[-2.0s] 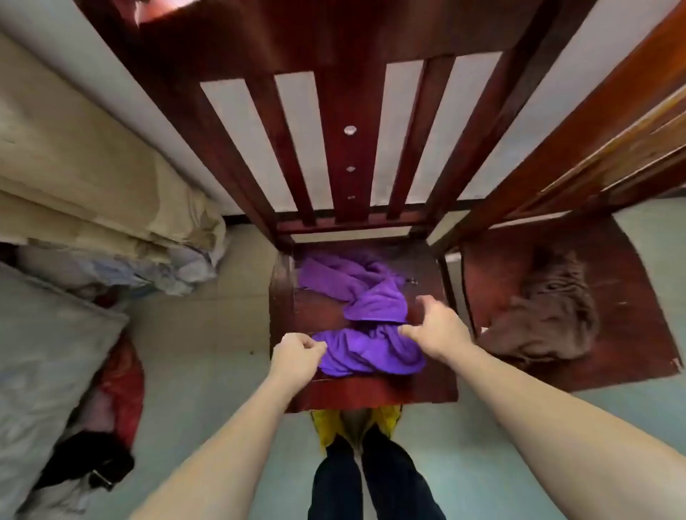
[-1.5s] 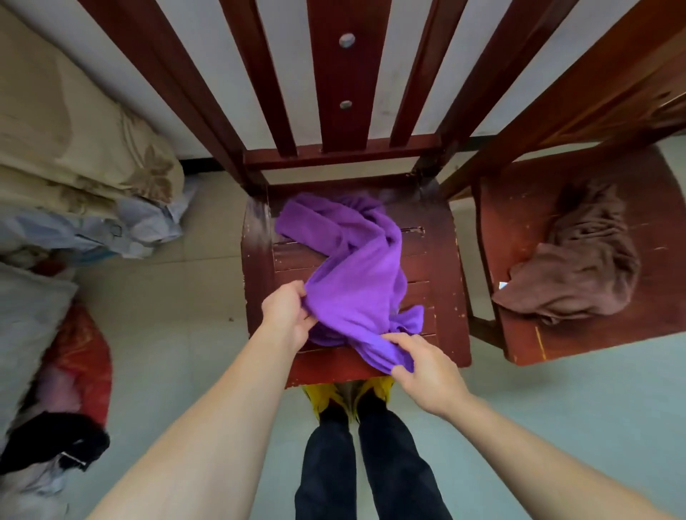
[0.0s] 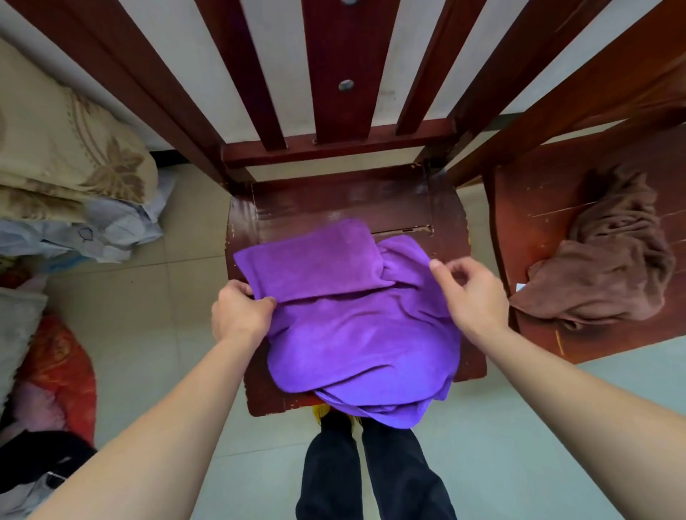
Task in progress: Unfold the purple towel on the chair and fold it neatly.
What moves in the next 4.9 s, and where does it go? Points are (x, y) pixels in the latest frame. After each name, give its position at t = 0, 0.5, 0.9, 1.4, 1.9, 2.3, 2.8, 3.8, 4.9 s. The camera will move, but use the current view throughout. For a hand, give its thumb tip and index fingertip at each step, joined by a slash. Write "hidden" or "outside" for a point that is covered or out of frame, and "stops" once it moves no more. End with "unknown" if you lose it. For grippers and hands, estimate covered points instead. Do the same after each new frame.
purple towel: (354, 322) (360, 293) (357, 288) (355, 280) (360, 288) (346, 261) (344, 266) (350, 266) (357, 243)
left hand: (269, 294)/(255, 295) (257, 241)/(249, 254) (247, 218)/(235, 225) (254, 230)/(236, 252) (283, 336)/(280, 340) (260, 246)/(245, 270) (273, 343)/(273, 352) (242, 265)/(245, 266) (310, 308)/(287, 310)
right hand: (432, 260)/(440, 276) (444, 240)/(459, 237) (426, 208)/(447, 224) (452, 197)/(473, 195) (460, 301)/(479, 319) (448, 218)/(450, 231) (448, 302)/(440, 302) (454, 221)/(446, 220) (437, 286)/(453, 273)

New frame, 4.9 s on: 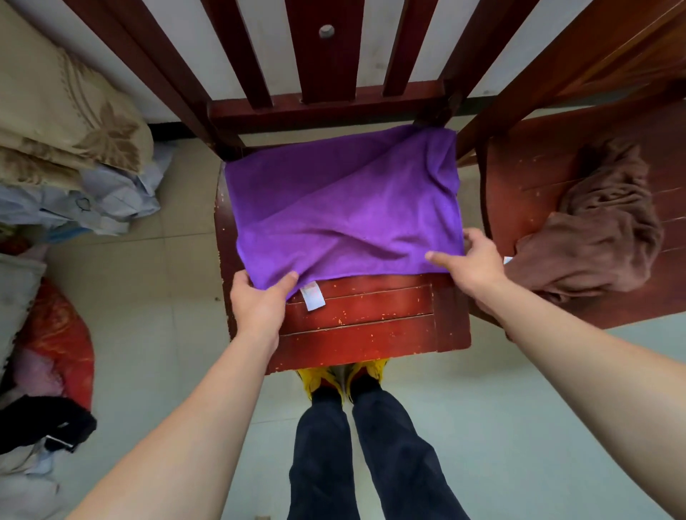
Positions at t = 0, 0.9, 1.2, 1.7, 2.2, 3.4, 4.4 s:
purple towel: (345, 209) (350, 375) (357, 441) (368, 463) (374, 414) (347, 260) (345, 263)
left hand: (295, 271)/(273, 273) (252, 507)/outside outside outside (222, 488)/(221, 497) (235, 161)/(237, 163) (272, 366)/(259, 366)
right hand: (423, 255)/(441, 244) (490, 470)/(501, 482) outside outside (560, 430)/(558, 426) (435, 139)/(438, 152) (445, 351)/(454, 349)

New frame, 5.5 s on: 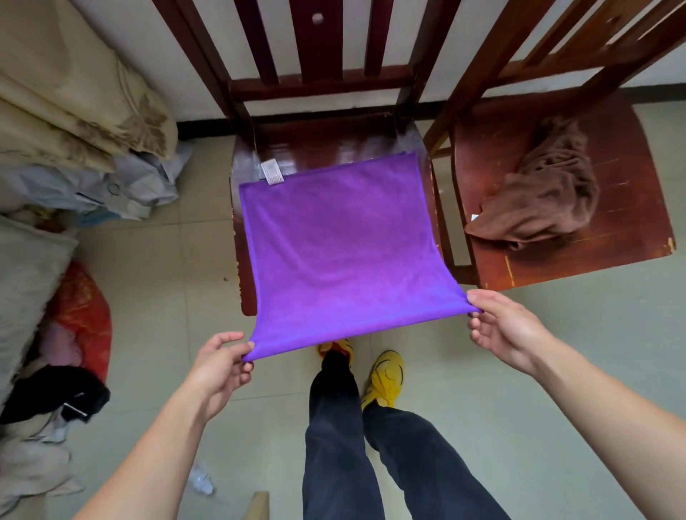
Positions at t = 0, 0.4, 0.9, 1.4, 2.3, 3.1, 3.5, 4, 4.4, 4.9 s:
purple towel: (345, 255) (334, 216) (333, 203) (332, 201) (344, 205) (304, 193) (304, 210) stops
left hand: (253, 349)/(244, 338) (223, 227)/(223, 226) (237, 164)/(238, 159) (248, 206)/(249, 198) (343, 243)/(341, 173) (218, 200)/(211, 192) (199, 231)/(198, 227) (282, 250)/(273, 183) (283, 256)/(274, 184) (285, 200)/(304, 192)
right hand: (466, 299)/(467, 296) (459, 182)/(456, 182) (413, 147)/(414, 143) (422, 164)/(415, 159) (396, 200)/(416, 198) (320, 190)/(337, 174) (262, 233)/(275, 214) (318, 157)/(318, 150) (346, 244)/(343, 242) (318, 231)/(350, 216)

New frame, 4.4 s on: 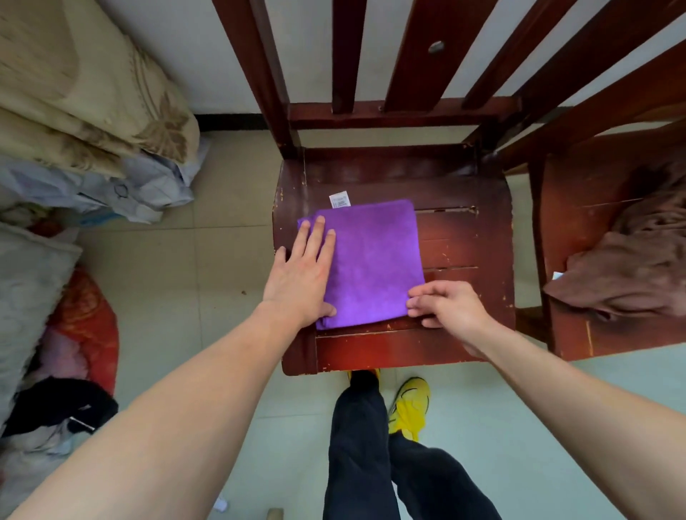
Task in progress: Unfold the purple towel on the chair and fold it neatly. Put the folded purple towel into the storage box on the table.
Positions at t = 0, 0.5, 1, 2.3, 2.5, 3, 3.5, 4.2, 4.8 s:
purple towel: (364, 263) (366, 265) (399, 278) (382, 280) (394, 290) (483, 363) outside hidden hidden
left hand: (334, 312)/(329, 226) (345, 252)/(365, 239) (402, 200)/(381, 223) (351, 273)/(354, 239) (372, 279)/(396, 217) (440, 351)/(452, 331) outside unknown
right hand: (413, 306)/(407, 301) (379, 286)/(413, 266) (442, 293)/(441, 271) (383, 325)/(391, 312) (412, 315)/(429, 272) (515, 401)/(524, 372) outside unknown

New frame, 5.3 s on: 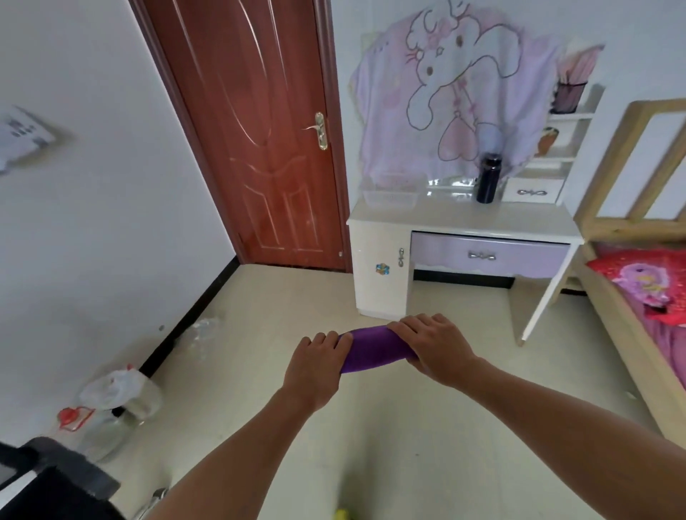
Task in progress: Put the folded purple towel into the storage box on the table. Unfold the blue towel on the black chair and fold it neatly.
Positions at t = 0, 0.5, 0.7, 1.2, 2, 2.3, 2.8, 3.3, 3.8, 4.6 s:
purple towel: (373, 348) (394, 217) (404, 199) (406, 163) (381, 162) (376, 171) (374, 168) (373, 175) (377, 163) hidden
left hand: (327, 382)/(340, 351) (368, 236)/(376, 220) (382, 215)/(389, 203) (391, 183)/(393, 175) (380, 179)/(373, 178) (375, 186)/(373, 184) (381, 182)/(377, 194) (382, 189)/(375, 196) (344, 205)/(339, 209) (276, 395)/(270, 411)
right hand: (410, 362)/(398, 332) (419, 236)/(412, 220) (425, 219)/(419, 205) (417, 177)/(413, 169) (390, 170)/(387, 168) (382, 183)/(381, 184) (382, 176)/(378, 174) (383, 185)/(373, 185) (346, 178)/(343, 180) (245, 320)/(227, 333)

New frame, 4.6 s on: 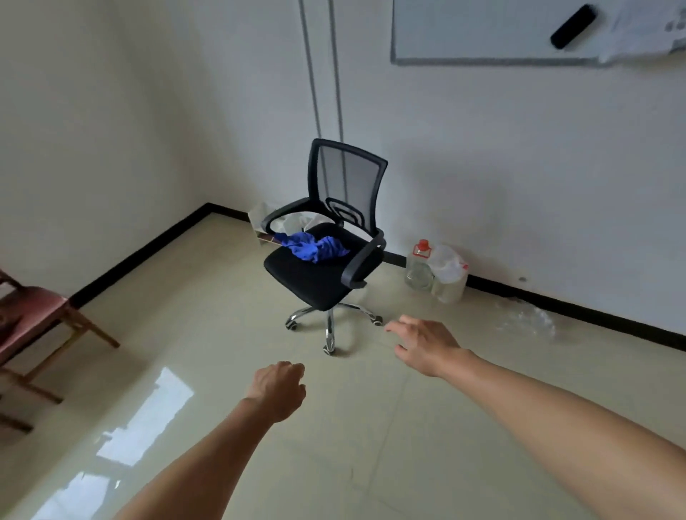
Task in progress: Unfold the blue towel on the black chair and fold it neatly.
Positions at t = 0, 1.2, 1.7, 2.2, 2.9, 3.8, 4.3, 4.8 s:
blue towel: (312, 248) (312, 248) (312, 248) (305, 247) (304, 268) (303, 274) (312, 268) (316, 272)
left hand: (302, 380)/(297, 376) (217, 227)/(220, 229) (253, 232)/(255, 236) (287, 240)/(283, 243) (288, 247)/(292, 244) (288, 247)/(287, 246) (306, 237)/(306, 236) (315, 232)/(311, 233)
right hand: (396, 340)/(384, 323) (281, 223)/(283, 221) (304, 239)/(311, 238) (322, 234)/(329, 230) (311, 264)/(322, 268) (321, 256)/(329, 263) (348, 250)/(346, 250) (346, 258)/(356, 265)

